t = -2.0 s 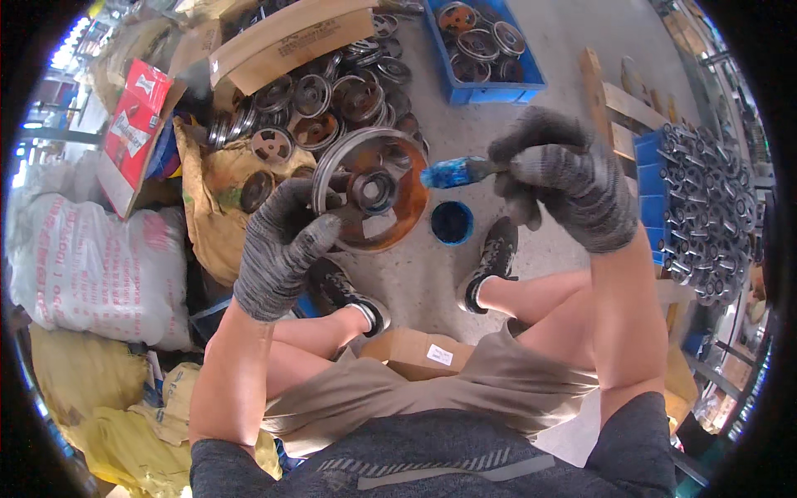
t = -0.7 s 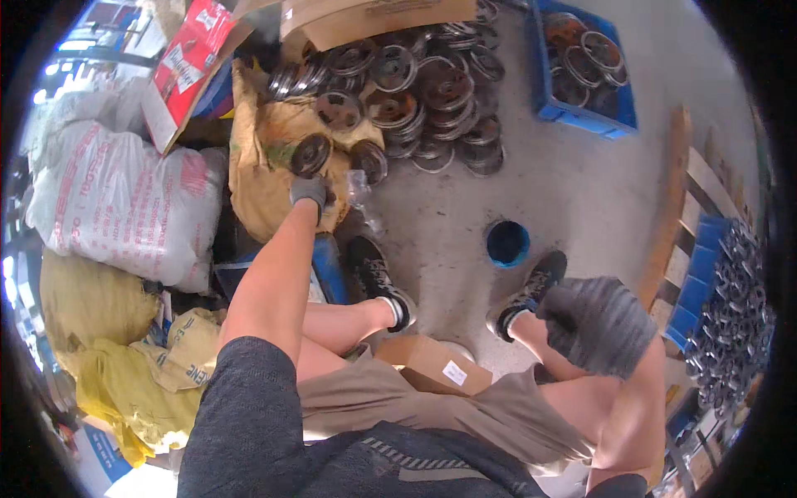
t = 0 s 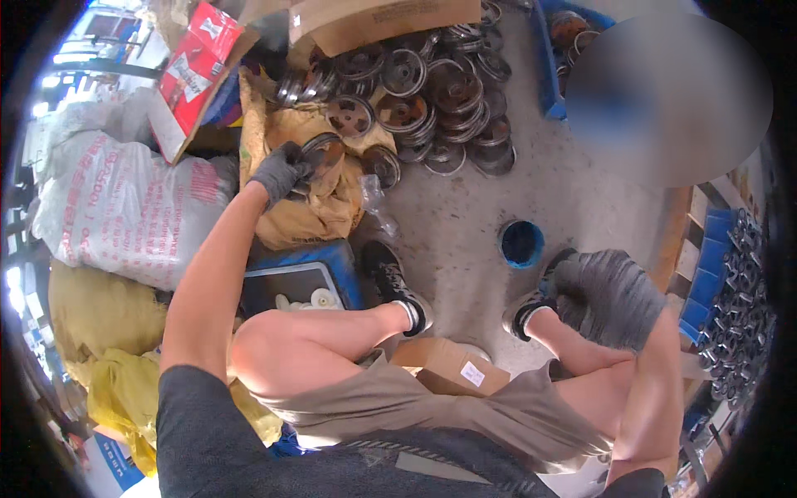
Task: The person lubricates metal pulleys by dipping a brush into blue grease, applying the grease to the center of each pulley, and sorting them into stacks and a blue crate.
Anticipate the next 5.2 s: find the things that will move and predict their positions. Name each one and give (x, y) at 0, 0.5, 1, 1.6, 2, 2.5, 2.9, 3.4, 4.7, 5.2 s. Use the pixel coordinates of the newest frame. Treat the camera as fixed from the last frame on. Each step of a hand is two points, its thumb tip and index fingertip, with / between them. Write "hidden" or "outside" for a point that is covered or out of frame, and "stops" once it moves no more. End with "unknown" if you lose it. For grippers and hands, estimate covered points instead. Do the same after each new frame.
brush with blue grease: hidden (549, 258) (511, 238) (538, 217) (534, 233) (524, 239) (524, 274) (514, 279) (623, 409) (515, 442)
dark gray metal pulley: (319, 157) (356, 171) (345, 202) (397, 189) (462, 196) (480, 207) (469, 216) (480, 222) (423, 178) (363, 157)
left hand: (311, 165)/(303, 154) (327, 173)/(321, 125) (357, 192)/(360, 141) (365, 180)/(364, 134) (419, 222)/(425, 159) (445, 242)/(453, 170) (442, 244)/(451, 181) (465, 259)/(493, 205) (450, 213)/(455, 180) (430, 199)/(433, 164)
right hand: (559, 314)/(559, 297) (566, 272)/(556, 256) (528, 254)/(522, 240) (563, 223)/(552, 212) (578, 252)/(557, 222) (554, 259)/(536, 235) (553, 304)/(539, 277) (527, 307)/(514, 270) (582, 445)/(600, 416) (599, 450)/(616, 424)

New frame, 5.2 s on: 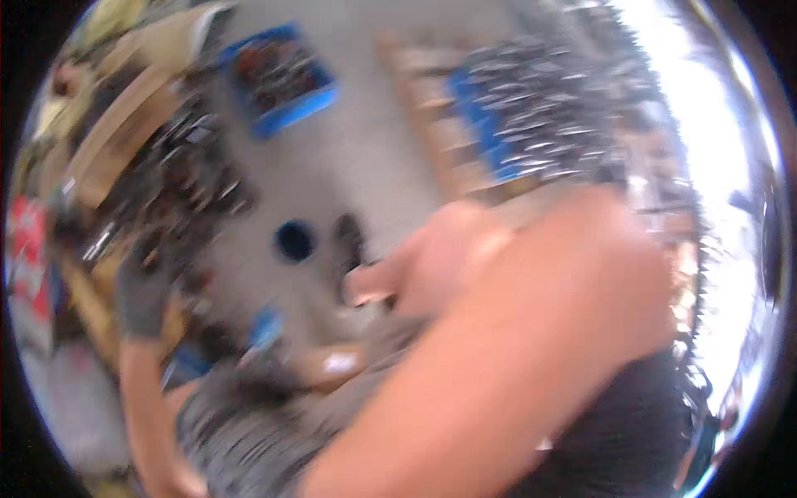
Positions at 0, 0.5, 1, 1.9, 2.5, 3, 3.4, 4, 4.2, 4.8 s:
brush with blue grease: (264, 334) (213, 360) hidden hidden hidden hidden (297, 93) (308, 122) (306, 123) (239, 17)
dark gray metal pulley: (168, 255) (174, 237) (194, 185) outside stops
brown metal pulley: (202, 158) (202, 158) (202, 158) (202, 158) (215, 82) (193, 86) (184, 47) (176, 34) (175, 34) (194, 8)
left hand: (181, 238)/(175, 216) (183, 229)/(177, 207) (189, 174)/(185, 162) (233, 126)/(229, 126) (225, 104)/(215, 108) (186, 100)/(181, 111) (162, 63)/(162, 46) (162, 53)/(156, 43) (163, 58)/(158, 45) (188, 43)/(181, 38)
right hand: (389, 294)/(387, 263) (307, 312)/(309, 295) (266, 229)/(273, 229) (388, 115)/(382, 123) (367, 76)/(364, 85) (305, 44)/(300, 49) (308, 85)/(301, 89) (309, 124)/(304, 128) (311, 122)/(303, 126) outside/(249, 13)

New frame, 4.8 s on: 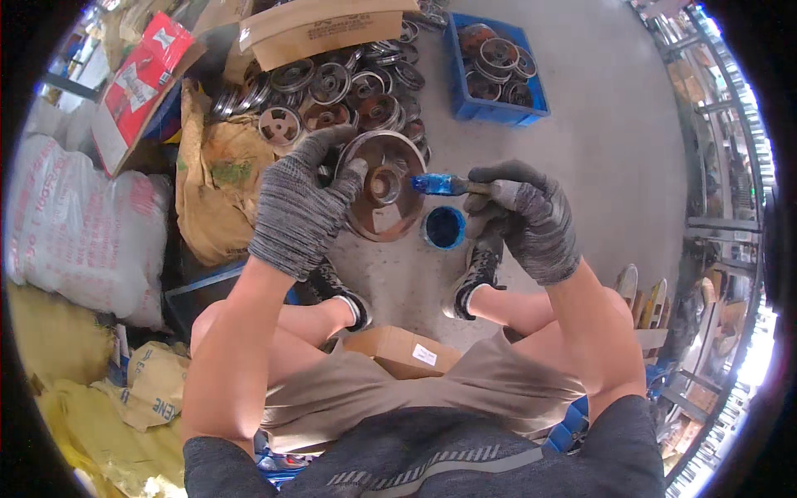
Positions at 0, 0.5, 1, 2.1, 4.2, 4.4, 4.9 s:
brush with blue grease: (456, 186) (441, 192) (447, 222) (548, 179) (467, 151) (462, 164) (455, 166)
brown metal pulley: (382, 184) (398, 200) (393, 217) (381, 200) (503, 79) stops
rusty metal pulley: (326, 116) (326, 116) (326, 116) (326, 116) (358, 149) (393, 158) (409, 167)
left hand: (358, 168)/(351, 131) (375, 175)/(371, 146) (375, 187)/(376, 160) (360, 182)/(355, 157) (335, 141)/(320, 132) (374, 175)/(343, 152) (393, 178)/(369, 155)
right hand: (502, 185)/(474, 176) (477, 191)/(453, 181) (484, 240)/(465, 215) (589, 178)/(555, 173) (513, 149)/(483, 140) (507, 163)/(477, 152) (485, 176)/(462, 160)

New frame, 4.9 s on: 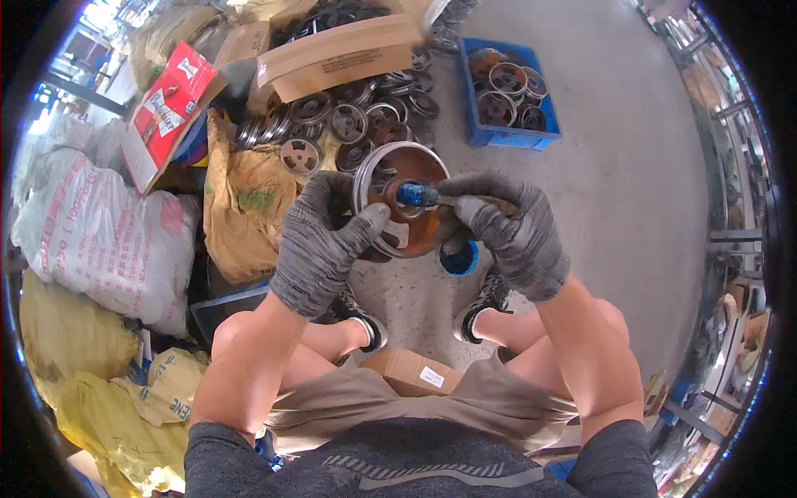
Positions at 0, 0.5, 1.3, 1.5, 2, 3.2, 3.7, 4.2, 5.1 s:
brush with blue grease: (438, 197) (422, 222) (460, 230) (444, 226) (432, 243) (456, 214) (467, 221) (529, 223) (503, 279)
rusty metal pulley: (402, 199) (400, 224) (397, 217) (395, 217) (406, 223) (397, 201) (396, 197) (396, 237) (541, 104)
left hand: (384, 209)/(368, 189) (363, 206)/(364, 200) (372, 228)/(356, 204) (371, 226)/(354, 202) (380, 233)/(366, 207) (372, 221)/(358, 198) (371, 224)/(351, 195) (386, 227)/(379, 221) (364, 228)/(360, 228)
right hand: (463, 204)/(445, 191) (466, 247)/(433, 235) (499, 252)/(478, 238) (485, 248)/(468, 224) (456, 256)/(441, 234) (483, 241)/(470, 219) (499, 214)/(481, 214) (551, 218)/(539, 210) (509, 296)/(512, 293)

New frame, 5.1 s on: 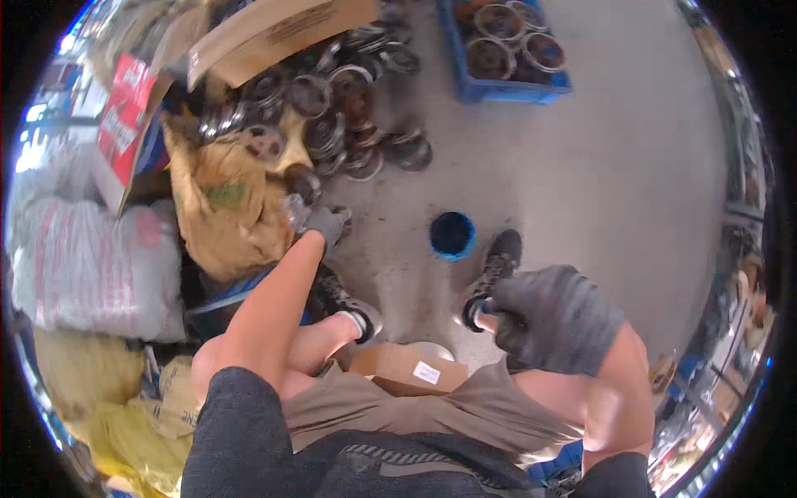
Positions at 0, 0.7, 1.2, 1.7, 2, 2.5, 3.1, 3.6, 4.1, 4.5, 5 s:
brush with blue grease: (488, 306) (467, 297) (467, 255) (467, 234) (467, 233) (446, 222) (377, 255) (360, 304) (357, 296) (386, 294) hidden
rusty metal pulley: (303, 184) (304, 184) (330, 208) (257, 308) (247, 282) (256, 299) (270, 332) (280, 347) (298, 345) (269, 356) (376, 263)
left hand: (346, 212)/(344, 210) (325, 163)/(335, 161) (347, 196)/(340, 188) (243, 258)/(238, 221) (260, 255)/(262, 221) (268, 252)/(271, 227) (291, 243)/(282, 206) (295, 250)/(301, 221) (323, 268)/(319, 232) (295, 265)/(279, 220) (345, 227)/(344, 216)
right hand: (493, 330)/(499, 322) (477, 306)/(475, 299) (502, 300)/(504, 290) (471, 247)/(467, 236) (469, 245)/(467, 236) (460, 219)/(451, 212) (421, 260)/(406, 239) (406, 310)/(384, 290) (410, 330)/(369, 316) (425, 304)/(416, 278) (489, 319)/(477, 299)

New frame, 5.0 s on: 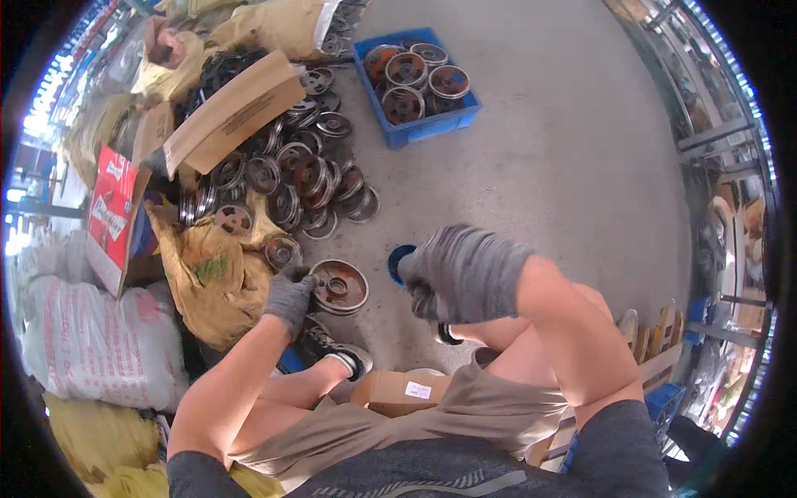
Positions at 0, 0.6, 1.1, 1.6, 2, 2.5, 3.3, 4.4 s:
brush with blue grease: hidden hidden (429, 302) (403, 305) (423, 276) (435, 258) (368, 235) (330, 296)
rusty metal pulley: (336, 286) (468, 81) (443, 93) stops
gray metal pulley: (283, 253) (283, 253) (283, 253) (291, 254) (217, 257) (215, 303) (193, 304) (240, 330)
left hand: (313, 271)/(313, 263) (372, 124)/(370, 134) (287, 281)/(283, 283) (284, 254)/(271, 250) (219, 244)/(213, 233) (202, 257)/(210, 237) (230, 261)/(225, 245) (266, 274)/(277, 266)
right hand: (422, 298)/(412, 287) (443, 329)/(441, 309) (442, 309)/(446, 302) (419, 310)/(402, 303) (421, 300)/(414, 285) (442, 263)/(436, 258) (386, 226)/(384, 224) (361, 291)/(346, 279)

